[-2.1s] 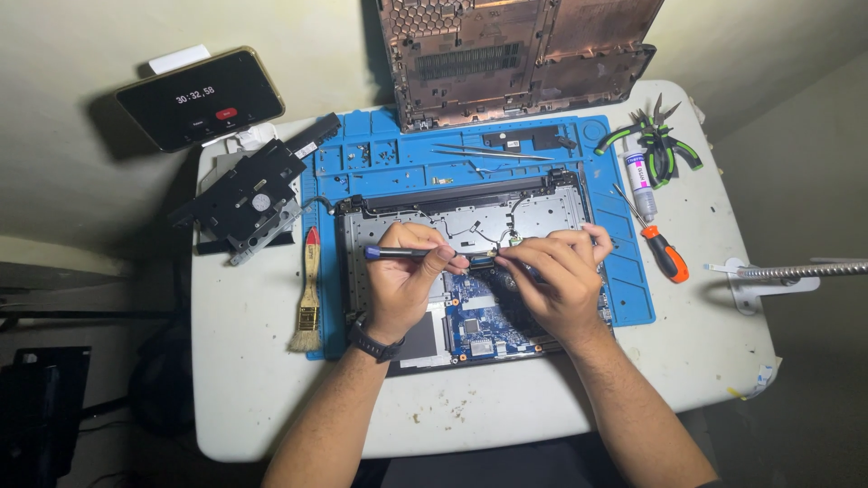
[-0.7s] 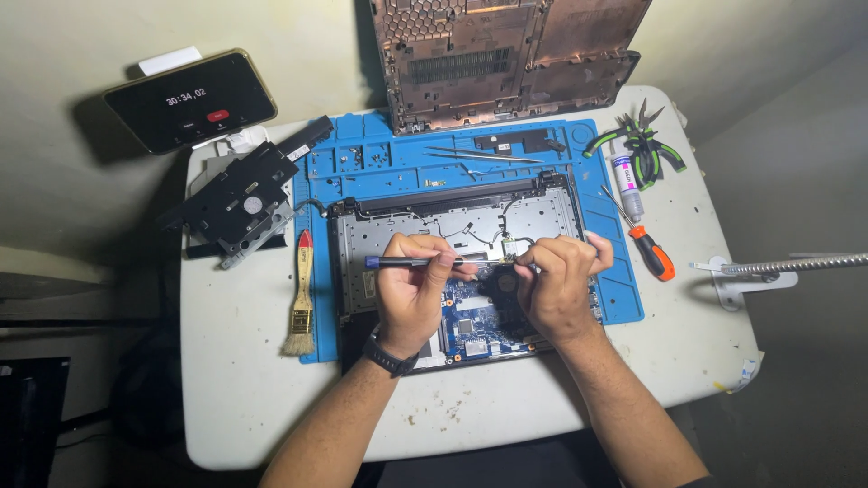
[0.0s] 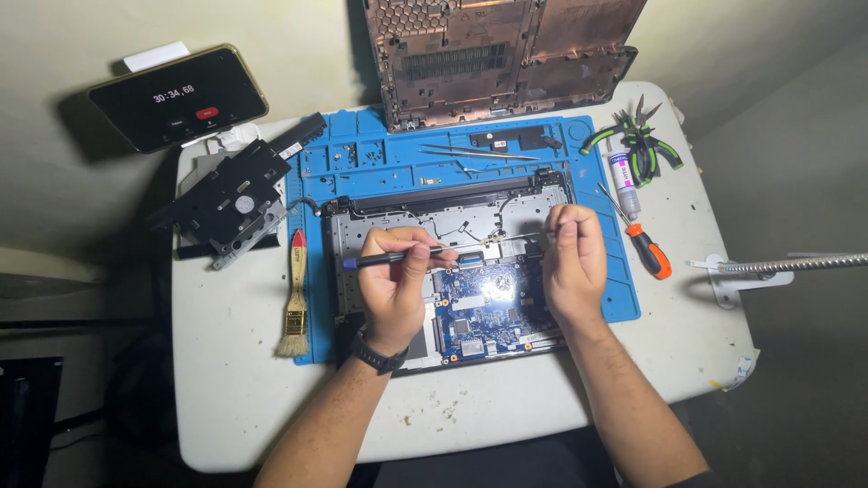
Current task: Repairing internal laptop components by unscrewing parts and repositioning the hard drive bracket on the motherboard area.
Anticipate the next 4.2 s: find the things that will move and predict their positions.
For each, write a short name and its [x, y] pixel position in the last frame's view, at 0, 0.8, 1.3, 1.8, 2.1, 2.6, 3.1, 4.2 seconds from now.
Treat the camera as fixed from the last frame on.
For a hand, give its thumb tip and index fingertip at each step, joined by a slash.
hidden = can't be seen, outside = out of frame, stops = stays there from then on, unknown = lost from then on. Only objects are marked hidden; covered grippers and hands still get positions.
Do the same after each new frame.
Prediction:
black precision screwdriver with blue cap: [407, 255] [411, 257] [412, 254] [418, 241] [499, 233] [607, 176] [619, 171] [620, 172]
left hand: [419, 247]/[415, 252] [423, 250]/[419, 253] [434, 250]/[424, 248] [436, 241]/[425, 235] [512, 236]/[505, 223] [628, 192]/[609, 185] [634, 189]/[620, 179] [631, 190]/[619, 180]
right hand: [569, 224]/[556, 229] [552, 226]/[542, 229] [562, 215]/[551, 210] [623, 219]/[605, 241] [643, 230]/[621, 231] [612, 251]/[589, 231] stops

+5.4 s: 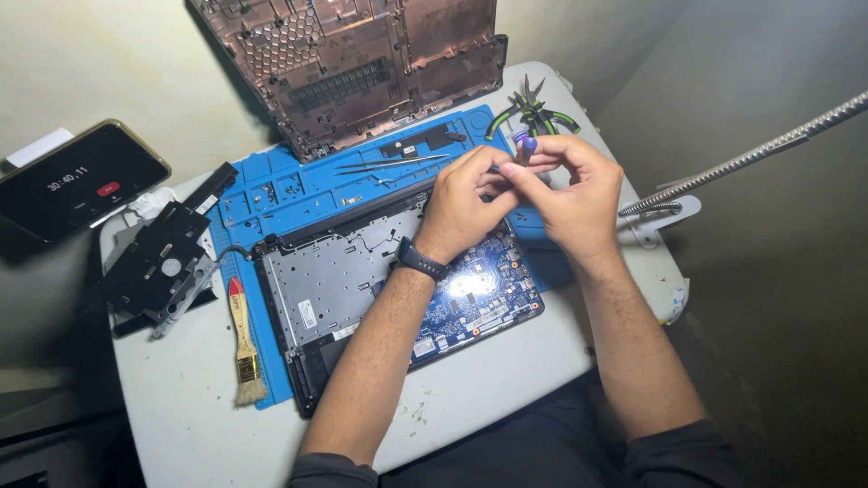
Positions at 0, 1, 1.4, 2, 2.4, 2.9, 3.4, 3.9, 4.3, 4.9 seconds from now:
black precision screwdriver with blue cap: [522, 160] [526, 160] [522, 160] [534, 163] [525, 169] [319, 244] [318, 266] [328, 264] [339, 262] [340, 264]
left hand: [522, 187]/[517, 169] [512, 180]/[525, 183] [517, 191]/[527, 178] [519, 185]/[527, 192] [520, 184]/[528, 183] [328, 230]/[324, 234] [321, 254]/[316, 262] [338, 255]/[333, 261] [348, 251]/[345, 258] [353, 249]/[348, 259]
right hand: [506, 166]/[527, 143] [506, 168]/[535, 134] [515, 164]/[534, 143] [518, 162]/[529, 141] [534, 164]/[542, 131] [509, 220]/[499, 207] [406, 252]/[402, 246] [410, 263]/[402, 265] [406, 278]/[400, 281] [407, 272]/[398, 273]

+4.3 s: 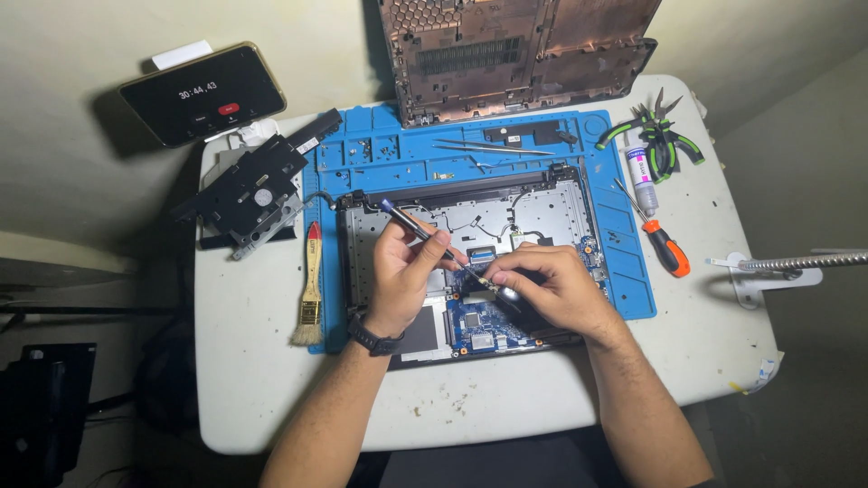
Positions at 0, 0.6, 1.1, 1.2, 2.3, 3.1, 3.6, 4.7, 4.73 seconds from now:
black precision screwdriver with blue cap: [429, 239] [429, 241] [431, 250] [431, 253] [383, 244] [395, 243] [398, 243] [383, 228] [394, 227]
left hand: [441, 231]/[434, 236] [447, 229]/[437, 238] [460, 243]/[448, 254] [459, 242]/[448, 255] [388, 235]/[388, 243] [393, 233]/[393, 242] [393, 229]/[396, 244] [397, 220]/[389, 222] [408, 220]/[399, 221]
right hand: [492, 273]/[484, 274] [494, 267]/[483, 265] [489, 273]/[485, 267] [492, 268]/[488, 266] [538, 238]/[530, 245] [544, 240]/[533, 247] [541, 238]/[535, 246] [621, 252]/[604, 278] [620, 259]/[602, 284]

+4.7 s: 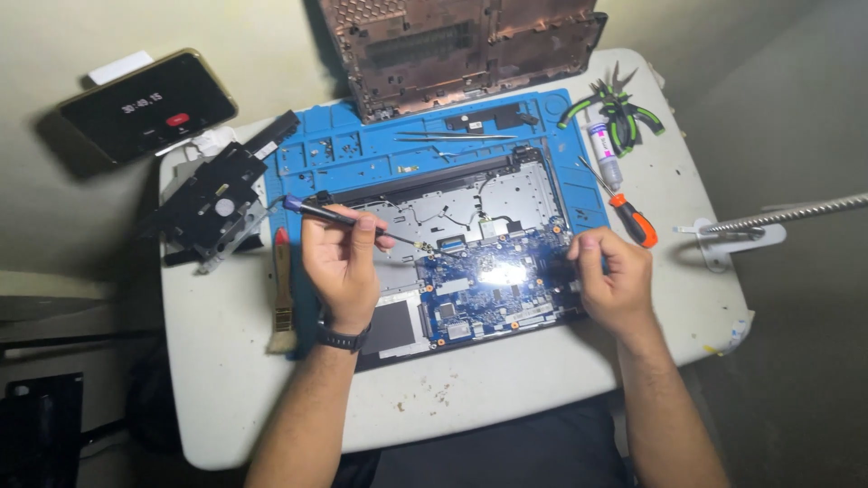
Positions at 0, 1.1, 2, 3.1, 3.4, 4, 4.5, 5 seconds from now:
black precision screwdriver with blue cap: [353, 221] [545, 217] [569, 245] [578, 243] [580, 243] [591, 255] [590, 257] [595, 247]
left hand: [366, 213]/[358, 215] [559, 231]/[544, 229] [582, 260]/[578, 242] [592, 262]/[577, 251] [591, 262]/[580, 250] [579, 265]/[587, 268] [581, 286]/[581, 256] [570, 261]/[577, 269]
right hand: [583, 233]/[569, 260] [567, 291]/[543, 273] [569, 290]/[549, 279] [564, 289]/[550, 284] [564, 289]/[549, 283] [599, 274]/[606, 221] [569, 259]/[597, 248] [576, 255]/[580, 230]

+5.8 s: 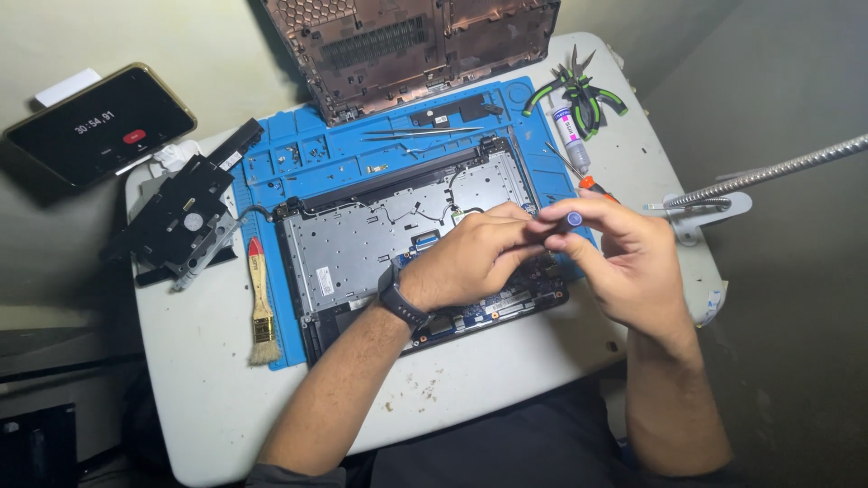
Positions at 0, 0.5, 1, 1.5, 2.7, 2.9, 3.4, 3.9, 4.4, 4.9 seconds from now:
black precision screwdriver with blue cap: [560, 229] [559, 238] [561, 240] [556, 239] [558, 242] [561, 250] [462, 233] [246, 314] [217, 347] [229, 351]
left hand: [541, 244]/[548, 251] [555, 249]/[555, 243] [555, 254]/[561, 232] [541, 255]/[554, 246] [539, 256]/[545, 254] [523, 253]/[550, 257] [492, 233]/[507, 223] [227, 348]/[234, 326] [216, 377]/[208, 354] [221, 385]/[217, 356]
right hand: [548, 239]/[550, 215] [539, 250]/[563, 213] [545, 245]/[566, 226] [550, 244]/[556, 223] [556, 240]/[552, 222] [558, 245]/[557, 235] [560, 236]/[566, 208] [521, 307]/[517, 277] [531, 302]/[527, 276] [515, 278]/[525, 266]

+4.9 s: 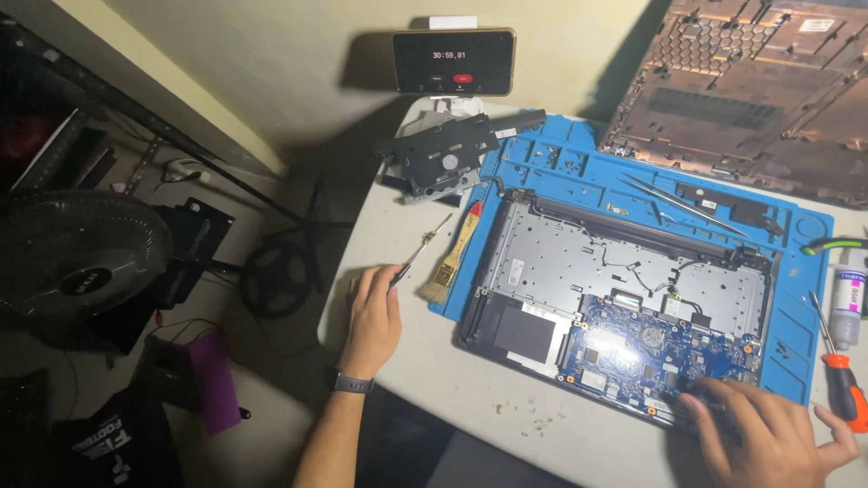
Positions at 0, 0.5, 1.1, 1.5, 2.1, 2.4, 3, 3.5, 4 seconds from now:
black and silver metal bracket plate: [442, 153] [442, 153] [444, 152] [443, 150] [576, 280] [604, 348] [629, 358] [633, 393] [636, 389]
left hand: [388, 290]/[400, 268] [401, 246]/[390, 215] [425, 193]/[423, 133] [423, 190]/[418, 131] [519, 303]/[530, 266] [559, 345]/[568, 341] [561, 354]/[562, 358] [583, 384]/[571, 391] [594, 402]/[586, 392]
right hand: [689, 386]/[708, 383] [727, 359]/[722, 378] [727, 371]/[725, 390] [724, 372]/[723, 391] [690, 378]/[709, 334] [672, 371]/[687, 332] [712, 429]/[692, 422] [685, 446]/[712, 431] [704, 428]/[718, 402]

